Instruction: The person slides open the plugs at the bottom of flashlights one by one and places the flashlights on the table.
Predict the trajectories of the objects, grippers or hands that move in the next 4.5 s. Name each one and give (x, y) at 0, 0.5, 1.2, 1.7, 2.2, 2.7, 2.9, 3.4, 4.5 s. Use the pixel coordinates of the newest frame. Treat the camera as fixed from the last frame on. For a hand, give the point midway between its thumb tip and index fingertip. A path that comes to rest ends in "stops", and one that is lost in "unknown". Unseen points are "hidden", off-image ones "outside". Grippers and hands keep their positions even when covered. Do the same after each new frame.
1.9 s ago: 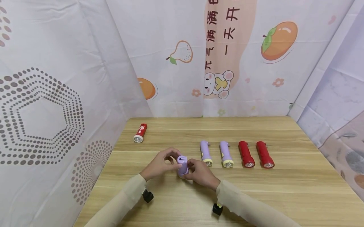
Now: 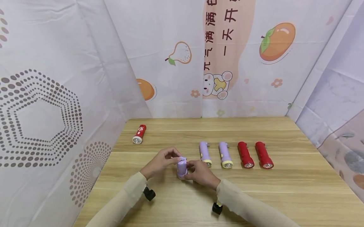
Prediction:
purple flashlight with yellow rim: (182, 168) (182, 168) (182, 168) (182, 168) (181, 168) (180, 169) (181, 168) (181, 168) (182, 157)
left hand: (179, 160) (179, 160) (180, 159) (180, 160) (180, 160) (180, 161) (179, 162) (179, 164) (179, 146)

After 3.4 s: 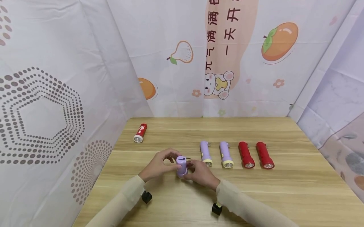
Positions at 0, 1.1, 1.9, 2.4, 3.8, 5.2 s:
purple flashlight with yellow rim: (181, 167) (182, 157) (187, 152) stops
left hand: (179, 163) (179, 146) (184, 141) (187, 142) (186, 145) (167, 143)
right hand: (180, 174) (183, 168) (187, 164) (187, 161) (187, 159) (178, 156)

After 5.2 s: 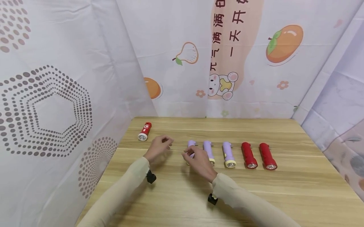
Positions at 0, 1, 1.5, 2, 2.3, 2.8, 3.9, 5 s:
left hand: (171, 141) (144, 128) (136, 127) (134, 126) (134, 126) (136, 126) (143, 130) (142, 127)
right hand: (182, 154) (164, 153) (155, 151) (149, 148) (146, 146) (145, 142) (143, 140) (142, 141)

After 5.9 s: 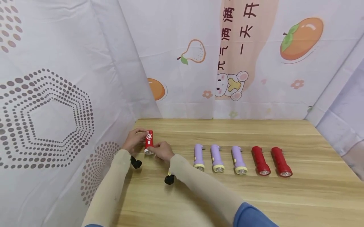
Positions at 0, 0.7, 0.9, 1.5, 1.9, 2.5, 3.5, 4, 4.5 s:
red flashlight with white rim and logo: (149, 143) (155, 147) (159, 150) (173, 159) (180, 165) (182, 169) (184, 173) (185, 177) (185, 179)
left hand: (144, 132) (150, 137) (153, 139) (166, 147) (173, 153) (177, 158) (179, 162) (183, 168) (183, 174)
right hand: (147, 149) (154, 156) (159, 159) (173, 169) (181, 177) (183, 182) (184, 185) (185, 188) (185, 189)

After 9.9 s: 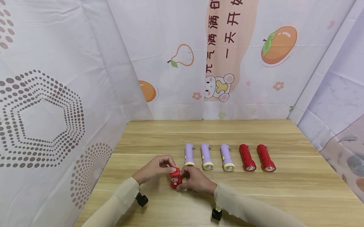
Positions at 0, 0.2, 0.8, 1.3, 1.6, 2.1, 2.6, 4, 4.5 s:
red flashlight with white rim and logo: (175, 178) (175, 178) (175, 178) (175, 178) (175, 178) (175, 178) (172, 176) (168, 158) (168, 156)
left hand: (173, 171) (174, 171) (174, 171) (174, 171) (172, 174) (170, 175) (168, 168) (166, 146) (166, 145)
right hand: (176, 186) (176, 185) (175, 185) (176, 185) (176, 186) (174, 186) (171, 186) (168, 170) (168, 168)

